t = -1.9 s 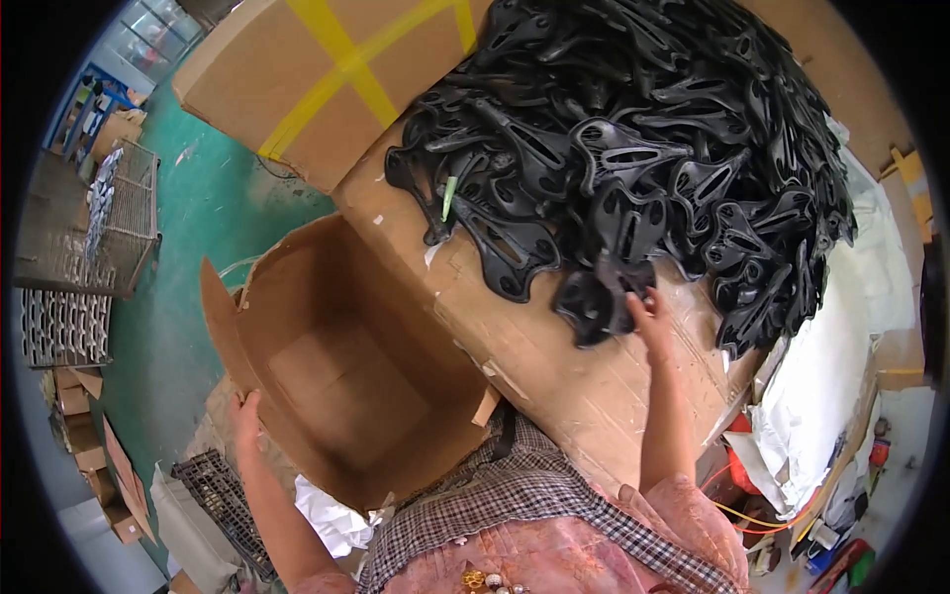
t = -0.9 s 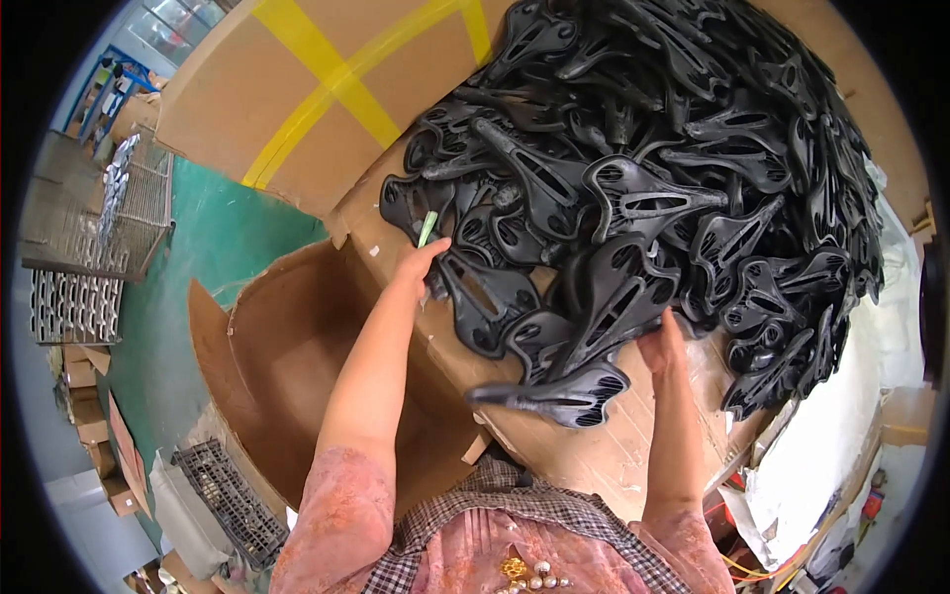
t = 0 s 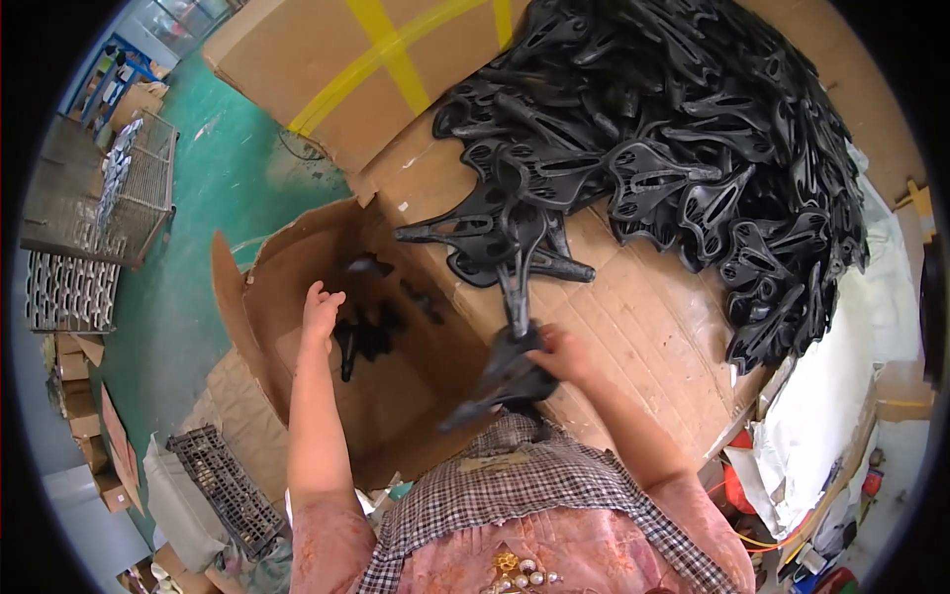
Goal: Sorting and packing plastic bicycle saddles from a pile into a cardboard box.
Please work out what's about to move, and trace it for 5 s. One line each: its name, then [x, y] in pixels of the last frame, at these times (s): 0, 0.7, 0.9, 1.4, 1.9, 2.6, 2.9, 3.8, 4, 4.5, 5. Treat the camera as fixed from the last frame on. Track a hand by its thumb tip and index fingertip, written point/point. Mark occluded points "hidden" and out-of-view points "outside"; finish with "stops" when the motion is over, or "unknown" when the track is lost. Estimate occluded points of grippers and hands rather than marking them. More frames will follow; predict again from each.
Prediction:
bunch of black plastic saddles: [542, 178] [537, 173] [552, 177] [435, 247] [411, 321] hidden hidden hidden hidden hidden hidden
bunch of black plastic saddles: hidden hidden hidden [608, 175] [601, 173] [585, 195] [438, 252] hidden hidden hidden hidden
bunch of black plastic saddles: hidden hidden hidden hidden hidden hidden [629, 164] [630, 160] [614, 174] [459, 274] [466, 291]
left hand: [340, 295]/[319, 283] [449, 112]/[442, 127] [481, 131]/[468, 132] [377, 228]/[383, 234] [465, 103]/[452, 102] [524, 162]/[496, 132] [414, 256]/[409, 218] [618, 107]/[603, 113] [603, 138]/[598, 131] [371, 286]/[385, 266] [538, 94]/[527, 82]
right hand: [529, 354]/[540, 340] [678, 226]/[660, 211] [672, 223]/[666, 213] [435, 315]/[436, 283] [714, 286]/[718, 299] [627, 232]/[663, 207] [439, 321]/[451, 273] [677, 155]/[675, 123] [657, 167]/[651, 140] [426, 319]/[404, 280] [706, 165]/[707, 172]

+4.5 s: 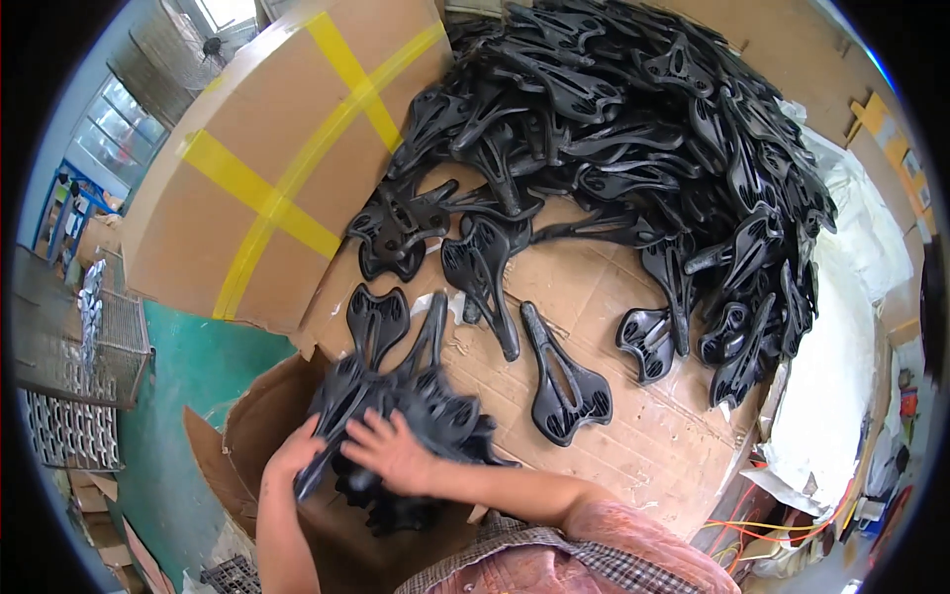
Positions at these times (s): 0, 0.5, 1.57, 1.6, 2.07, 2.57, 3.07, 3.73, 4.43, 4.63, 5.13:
bunch of black plastic saddles: [401, 423] [402, 455] hidden hidden hidden hidden hidden hidden hidden hidden hidden
bunch of black plastic saddles: [482, 238] [498, 229] [463, 267] [453, 294] [387, 379] hidden hidden hidden hidden hidden hidden
bunch of black plastic saddles: hidden hidden [553, 151] [553, 151] [553, 151] [544, 161] [497, 226] [371, 401] hidden hidden hidden
bunch of black plastic saddles: hidden hidden hidden hidden hidden hidden hidden [473, 175] [490, 179] [484, 183] [489, 219]
left hand: [326, 447]/[335, 423] [420, 211]/[410, 195] [427, 312]/[434, 294] [406, 335]/[415, 317] [364, 217]/[359, 209] [511, 103]/[470, 93] [491, 217]/[453, 200] [300, 381]/[299, 389] [438, 108]/[416, 120] [452, 114]/[430, 118] [461, 181]/[437, 158]
right hand: [383, 472]/[349, 445] [631, 207]/[636, 211] [502, 331]/[495, 306] [488, 355]/[480, 330] [633, 212]/[614, 215] [606, 174]/[591, 169] [523, 261]/[517, 256] [465, 420]/[461, 421] [574, 136]/[569, 144] [563, 137]/[559, 144] [573, 163]/[572, 169]

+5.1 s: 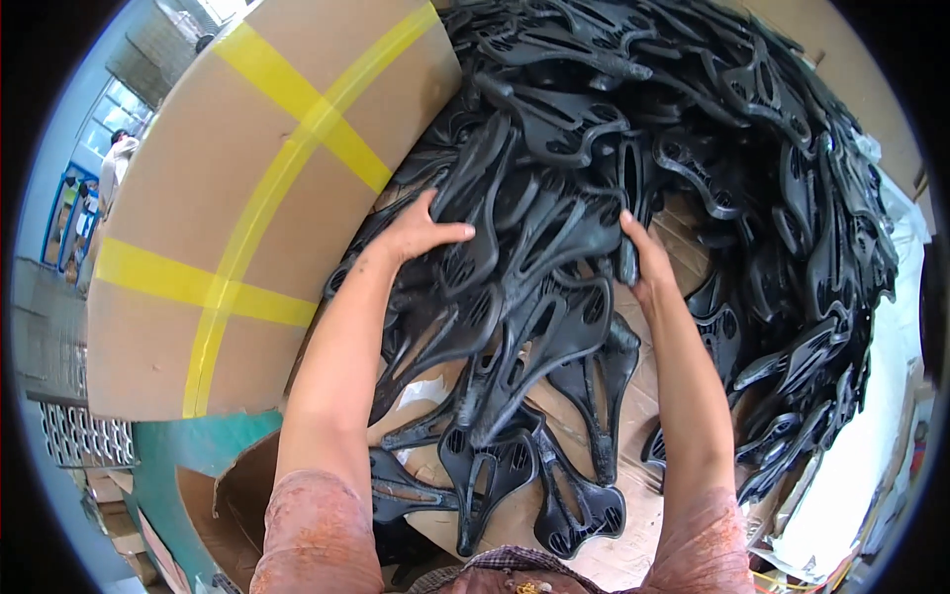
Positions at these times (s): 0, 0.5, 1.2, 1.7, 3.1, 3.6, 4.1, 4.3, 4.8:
bunch of black plastic saddles: [512, 282] [430, 409] [363, 525] hidden hidden hidden hidden hidden hidden
bunch of black plastic saddles: hidden hidden [404, 246] [454, 201] [292, 429] hidden hidden hidden hidden
pair of black plastic saddles: hidden [580, 432] [580, 432] [580, 432] [588, 433] [373, 550] hidden hidden hidden
bunch of black plastic saddles: hidden hidden hidden hidden [722, 536] [722, 536] [762, 417] [791, 411] [775, 390]
left hand: [474, 236]/[445, 195] [349, 454]/[341, 380] [265, 433]/[253, 412] [437, 186]/[411, 163] [274, 454]/[258, 445] [299, 548]/[279, 517] [523, 351]/[515, 331] [657, 272]/[627, 256] [728, 298]/[708, 276]
right hand: [627, 217]/[622, 216] [491, 440]/[510, 394] [504, 354]/[497, 355] [530, 154]/[522, 167] [563, 411]/[592, 371] [376, 566]/[364, 543] [781, 479]/[785, 476] [749, 440]/[762, 429] [843, 388]/[842, 383]

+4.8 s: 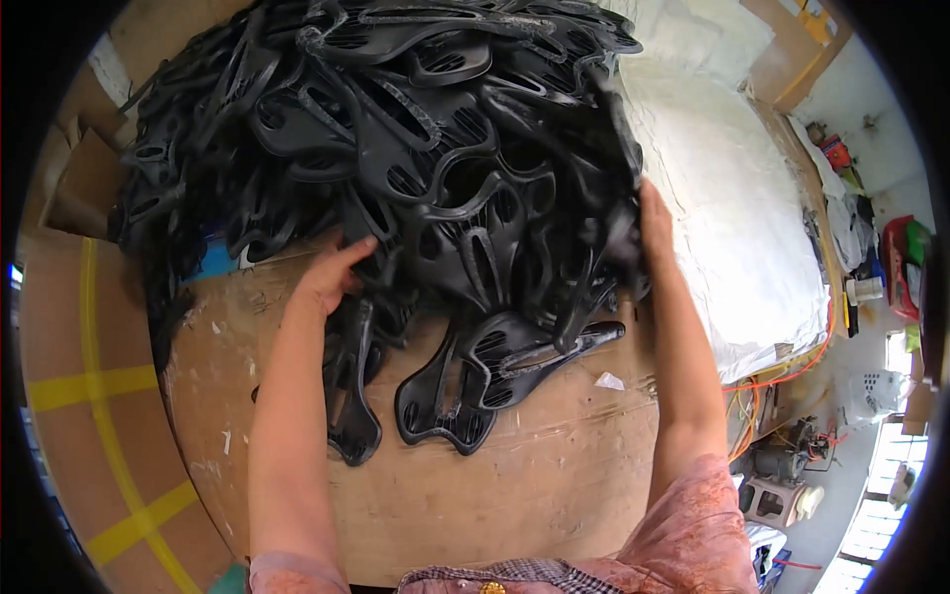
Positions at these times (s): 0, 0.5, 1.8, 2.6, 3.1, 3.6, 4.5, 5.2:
bunch of black plastic saddles: [490, 282] [399, 441] [368, 417] outside outside hidden hidden hidden
bunch of black plastic saddles: hidden hidden hidden hidden [450, 212] [448, 217] [435, 232] [333, 404]
left hand: [373, 246]/[368, 233] [268, 422]/[258, 380] [253, 318]/[265, 307] outside [214, 522]/[211, 518] [335, 228]/[336, 237] [333, 179]/[338, 178] [284, 427]/[275, 403]
right hand: [636, 184]/[639, 177] [362, 459]/[356, 416] [415, 313]/[456, 246] [277, 591]/[256, 565] [525, 381]/[534, 370] [588, 171]/[585, 177] [494, 206]/[512, 182] [398, 441]/[392, 401]

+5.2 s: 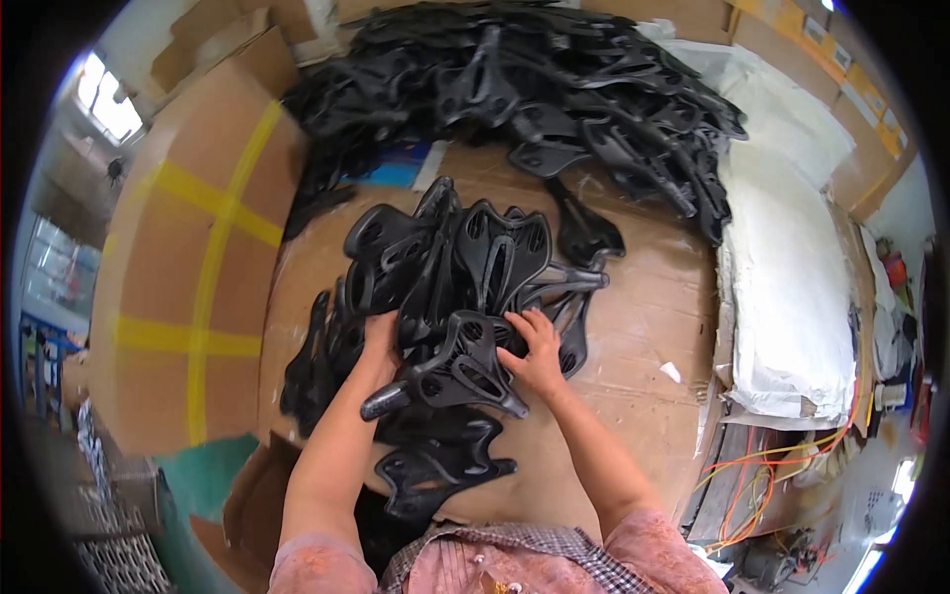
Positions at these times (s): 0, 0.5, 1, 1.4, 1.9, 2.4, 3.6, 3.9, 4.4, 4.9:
bunch of black plastic saddles: [460, 304] [302, 497] [348, 518] hidden hidden hidden hidden hidden hidden hidden
bunch of black plastic saddles: hidden [364, 346] [384, 337] [384, 339] [410, 335] [431, 339] [355, 542] [355, 542] hidden hidden
black plastic saddle: hidden [561, 325] [561, 325] [561, 325] [556, 326] [537, 314] [537, 314] [524, 307] [341, 502] hidden
left hand: [410, 306]/[406, 289] [276, 527]/[269, 517] [272, 398]/[259, 385] [330, 359]/[318, 338] [365, 271]/[365, 283] [405, 319]/[397, 306] [300, 549]/[291, 537] [304, 572]/[295, 561] [259, 436]/[255, 423] [541, 165]/[536, 172]
right hand: [500, 352]/[513, 315] [365, 535]/[345, 507] [602, 236]/[617, 233] [613, 238]/[624, 238] [566, 270]/[579, 260] [468, 288]/[469, 279] [460, 349]/[462, 353] [512, 316]/[517, 323] [393, 450]/[393, 448] [697, 190]/[670, 181]

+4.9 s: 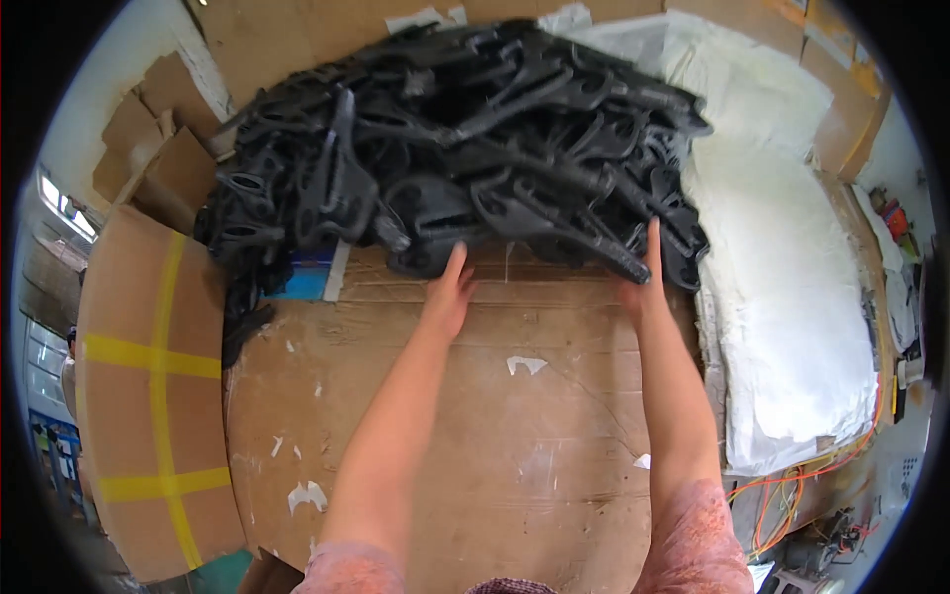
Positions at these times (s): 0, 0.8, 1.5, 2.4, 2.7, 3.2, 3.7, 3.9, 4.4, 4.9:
bunch of black plastic saddles: [527, 208] [517, 247] [408, 496] hidden hidden hidden hidden hidden hidden hidden
bunch of black plastic saddles: hidden hidden hidden [409, 312] [436, 275] [447, 274] [418, 359] [372, 416] outside outside
left hand: [446, 248]/[453, 248] [436, 220]/[445, 220] [348, 491]/[352, 480] [217, 473]/[222, 472] [284, 212]/[294, 238] [367, 194]/[366, 211] [368, 306]/[366, 308] [326, 405]/[327, 399] outside [221, 371]/[222, 367]
right hand: [661, 224]/[625, 215] [594, 239]/[582, 228] [445, 516]/[445, 493] [590, 334]/[591, 322] [597, 201]/[604, 215] [490, 188]/[487, 196] [456, 296]/[454, 305] [400, 363]/[399, 366] outside [501, 263]/[516, 262]

